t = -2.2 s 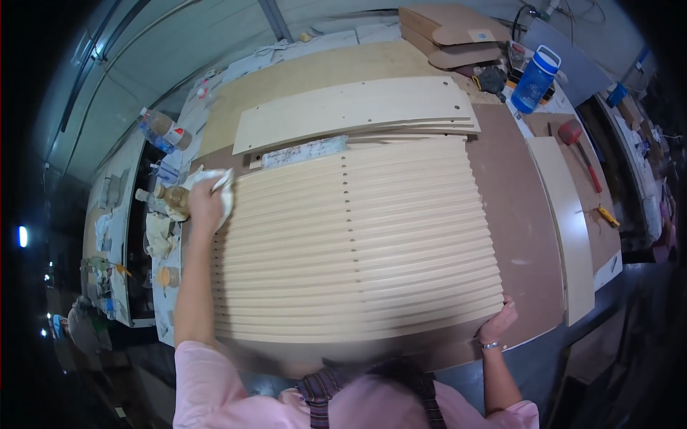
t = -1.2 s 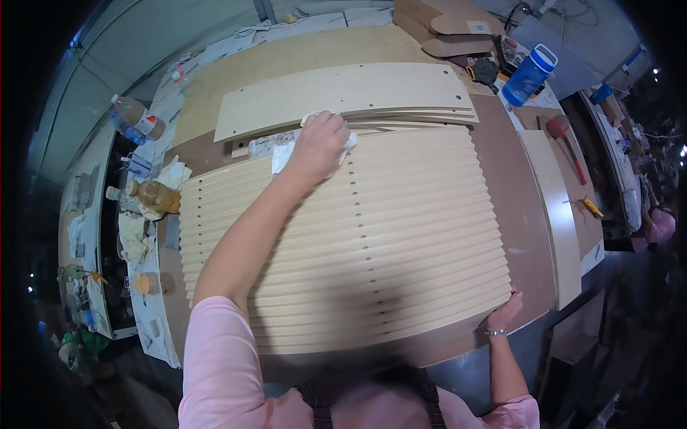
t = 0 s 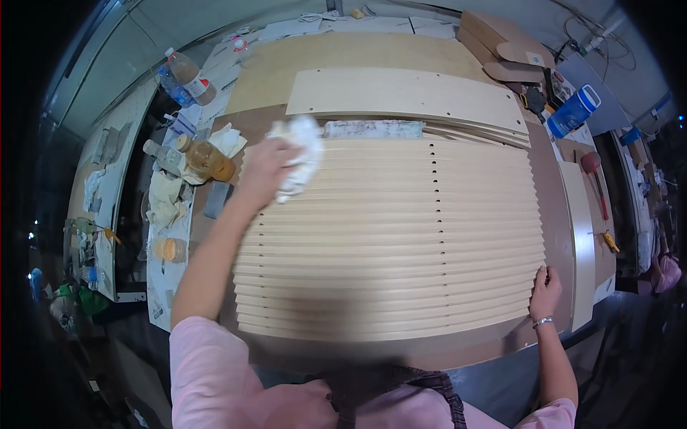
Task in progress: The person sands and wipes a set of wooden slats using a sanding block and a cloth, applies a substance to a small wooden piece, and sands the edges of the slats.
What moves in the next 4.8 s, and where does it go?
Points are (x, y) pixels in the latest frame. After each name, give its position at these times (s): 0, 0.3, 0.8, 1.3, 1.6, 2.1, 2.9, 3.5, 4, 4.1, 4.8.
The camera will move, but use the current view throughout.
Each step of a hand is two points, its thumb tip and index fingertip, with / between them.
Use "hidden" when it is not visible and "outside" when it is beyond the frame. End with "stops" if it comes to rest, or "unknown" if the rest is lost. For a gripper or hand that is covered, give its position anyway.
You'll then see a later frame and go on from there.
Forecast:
white cloth: (299, 156) (325, 151) (380, 147) (350, 145) (254, 147) (426, 238) (388, 186) (291, 176) (431, 171) (366, 170) (237, 166)
stack of wooden slats: (397, 236) (399, 238) (397, 237) (398, 237) (397, 236) (391, 223) (397, 236) (399, 234) (399, 233) (401, 234) (394, 236)
left hand: (292, 164)/(302, 151) (312, 142)/(310, 134) (381, 161)/(380, 152) (345, 148)/(345, 136) (265, 158)/(264, 149) (438, 293)/(433, 288) (392, 177)/(395, 166) (297, 176)/(302, 169) (417, 199)/(439, 183) (349, 195)/(370, 181) (258, 167)/(263, 158)
right hand: (543, 269)/(541, 272) (542, 266)/(538, 275) (539, 267)/(537, 277) (539, 267)/(537, 278) (542, 267)/(538, 279) (543, 267)/(542, 278) (540, 266)/(536, 278) (540, 268)/(537, 278) (542, 265)/(540, 271) (546, 273)/(548, 272) (380, 349)/(383, 338)

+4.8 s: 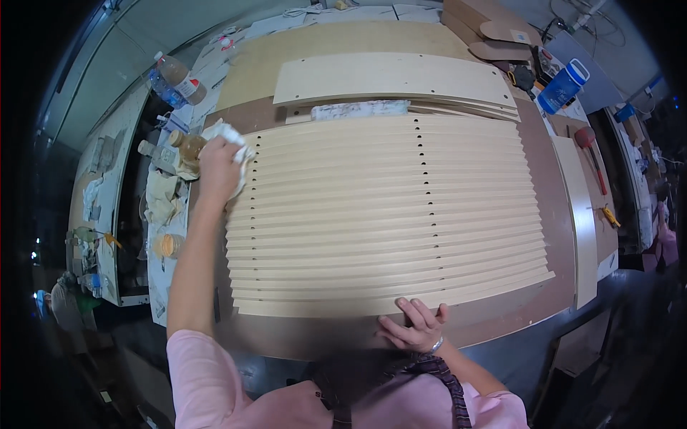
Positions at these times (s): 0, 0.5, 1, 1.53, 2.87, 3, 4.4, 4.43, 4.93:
white cloth: (231, 150) (213, 168) (242, 153) (272, 159) (226, 263) stops
small gray sanding block: (171, 292) (171, 292) (171, 292) (171, 292) (185, 223) (218, 188) (217, 176) (222, 176) (227, 157)
stack of wooden slats: (389, 212) (388, 209) (385, 207) (382, 209) (374, 208) (382, 209) (378, 209) (380, 209) (376, 204)
left hand: (251, 152)/(256, 143) (218, 159)/(221, 152) (239, 159)/(242, 146) (283, 161)/(290, 154) (188, 233)/(179, 218) (227, 196)/(223, 178) (220, 182)/(219, 168) (223, 181)/(222, 167) (230, 162)/(229, 149)
right hand: (380, 329)/(382, 317) (382, 329)/(384, 317) (388, 326)/(393, 317) (389, 326)/(393, 317) (394, 326)/(400, 311) (393, 328)/(399, 314) (392, 331)/(399, 322) (393, 331)/(400, 322) (398, 332)/(403, 318)

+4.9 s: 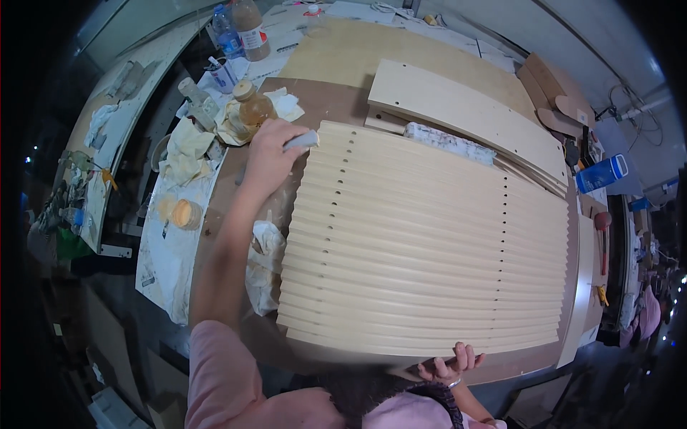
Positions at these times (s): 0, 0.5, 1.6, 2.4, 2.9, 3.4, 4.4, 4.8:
white cloth: (264, 264) (264, 264) (264, 264) (264, 264) (264, 264) (264, 264) (264, 264) (418, 264)
small gray sanding block: (302, 140) (297, 126) (597, 240) (592, 278) (591, 302) (330, 253) hidden hidden
stack of wooden slats: (432, 238) (431, 252) (524, 275) (535, 278) (531, 282) (464, 265) (418, 232) (490, 258)
left hand: (296, 145)/(300, 129) (288, 133)/(288, 118) (553, 215)/(563, 210) (557, 265)/(567, 261) (561, 291)/(570, 284) (294, 249)/(289, 223) (240, 241)/(244, 228) (386, 254)/(400, 249)
right hand: (420, 365)/(435, 355) (411, 363)/(423, 357) (530, 353)/(554, 338) (525, 342)/(545, 326) (524, 340)/(543, 321) (532, 333)/(541, 319) (542, 301)/(535, 300) (539, 316)/(532, 312)

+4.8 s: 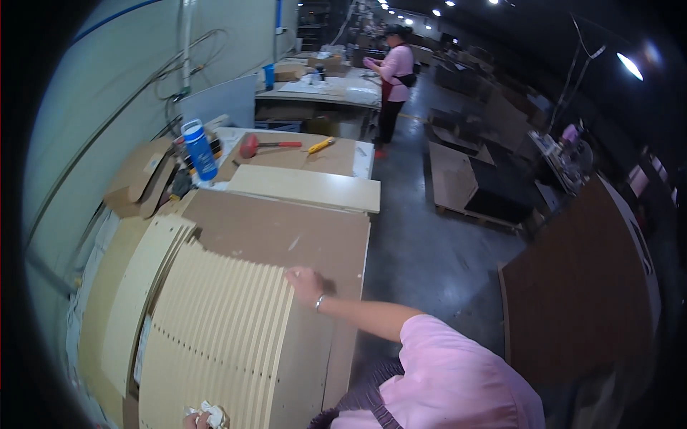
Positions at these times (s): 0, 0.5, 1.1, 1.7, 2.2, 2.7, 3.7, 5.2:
white cloth: (208, 415) (204, 269) (164, 396) (178, 325) (186, 259) (150, 381) (141, 404) outside
stack of wooden slats: (220, 338) (227, 327) (219, 333) (221, 354) (220, 346) (228, 342) (228, 370) (231, 373)
left hand: (215, 424)/(211, 414) (201, 260)/(200, 237) (159, 384)/(155, 377) (180, 322)/(173, 310) (180, 252)/(179, 247) (135, 379)/(130, 371) (160, 383)/(157, 371) outside
right hand: (286, 272)/(288, 274) (282, 277)/(284, 283) (285, 276)/(288, 279) (299, 273)/(299, 272) (293, 283)/(293, 281) (303, 283)/(308, 285) (298, 260)/(301, 273) (298, 259)/(302, 271)

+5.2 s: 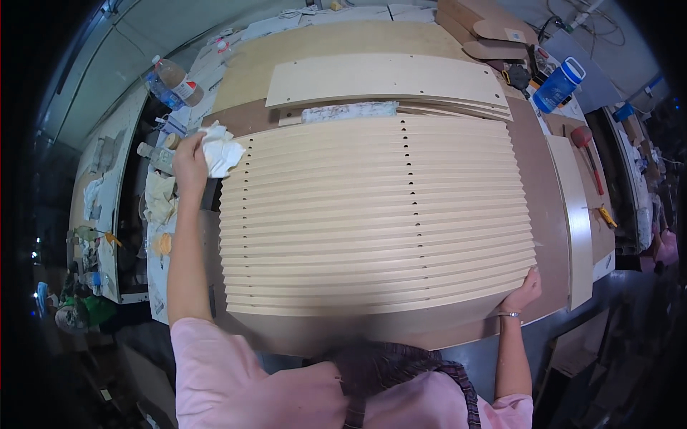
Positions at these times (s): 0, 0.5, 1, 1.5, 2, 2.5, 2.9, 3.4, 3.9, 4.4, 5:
white cloth: (220, 150) (214, 141) (200, 157) (217, 173) (245, 207) (266, 240) (193, 250) (225, 246) (306, 239) (515, 224) (489, 203)
stack of wooden slats: (381, 220) (382, 214) (380, 214) (386, 210) (386, 212) (384, 208) (387, 204) (387, 199) (389, 218) (426, 219) (458, 209)
left hand: (201, 143)/(206, 133) (204, 149)/(206, 144) (186, 173)/(188, 164) (209, 184)/(217, 173) (249, 240)/(259, 228) (296, 269)/(303, 241) (193, 256)/(190, 239) (220, 259)/(220, 244) (344, 275)/(351, 239) (515, 245)/(538, 235) (484, 214)/(503, 203)
right hand: (536, 267)/(523, 273) (536, 267)/(524, 274) (536, 264)/(526, 261) (540, 263)/(530, 262) (541, 259)/(531, 256) (539, 255)/(532, 251) (543, 255)/(535, 252) (545, 254)/(536, 249) (538, 261)/(530, 259) (510, 273)/(519, 261) (499, 285)/(512, 261)

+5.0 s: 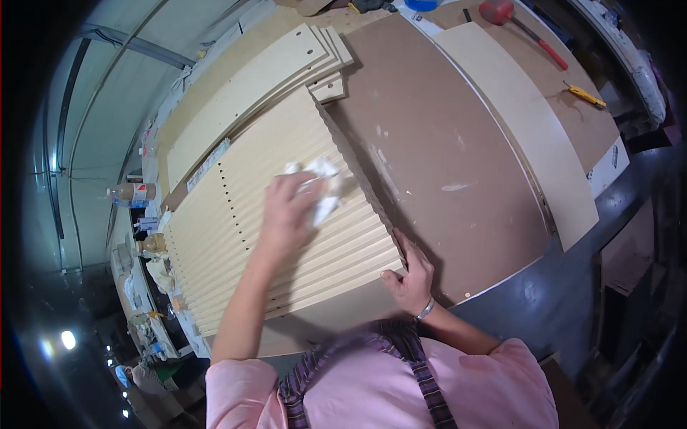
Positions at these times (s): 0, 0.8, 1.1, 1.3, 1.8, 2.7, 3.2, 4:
white cloth: (318, 188) (280, 226) (312, 204) (289, 219) (204, 282) stops
stack of wooden slats: (274, 220) (281, 219) (278, 228) (274, 235) (265, 229) (247, 248) (249, 237) (320, 197)
left hand: (305, 209)/(319, 185) (284, 240)/(292, 220) (348, 235)/(365, 215) (321, 248)/(337, 228) (193, 284)/(180, 269) (211, 322)/(222, 308) (183, 287)/(189, 269) (191, 309)/(194, 293)
right hand: (378, 270)/(401, 232) (381, 267)/(404, 230) (381, 265)/(404, 228) (382, 260)/(404, 227) (403, 246)/(409, 229) (437, 212)/(438, 198) (342, 88)/(365, 69) (372, 172)/(369, 130)

